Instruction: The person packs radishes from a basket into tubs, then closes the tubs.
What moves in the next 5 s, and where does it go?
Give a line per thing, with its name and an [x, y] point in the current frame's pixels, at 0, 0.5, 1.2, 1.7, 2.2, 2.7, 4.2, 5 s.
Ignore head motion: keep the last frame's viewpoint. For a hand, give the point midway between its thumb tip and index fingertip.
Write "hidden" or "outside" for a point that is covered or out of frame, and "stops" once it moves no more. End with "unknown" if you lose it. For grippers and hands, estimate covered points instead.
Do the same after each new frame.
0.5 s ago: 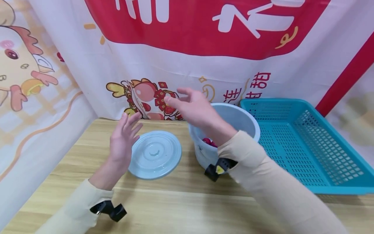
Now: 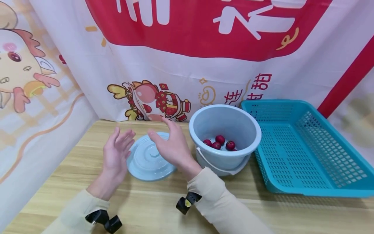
light blue round lid: [153, 155] [153, 155] [153, 155] [153, 155] [153, 155] [154, 155] [139, 141] [159, 122]
left hand: [121, 128] [123, 134] [124, 135] [123, 136] [121, 135] [125, 139] [112, 130] [136, 111]
right hand: [154, 123] [167, 137] [168, 142] [167, 141] [167, 141] [168, 140] [164, 125] [183, 109]

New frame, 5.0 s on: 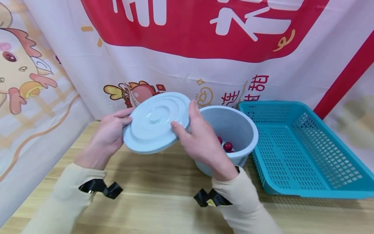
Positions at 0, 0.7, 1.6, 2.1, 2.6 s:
light blue round lid: [156, 122] [211, 123] [221, 130] stops
left hand: [132, 112] [178, 114] [188, 118] [191, 118] [192, 117]
right hand: [181, 110] [232, 110] [239, 122] [239, 122] [237, 119]

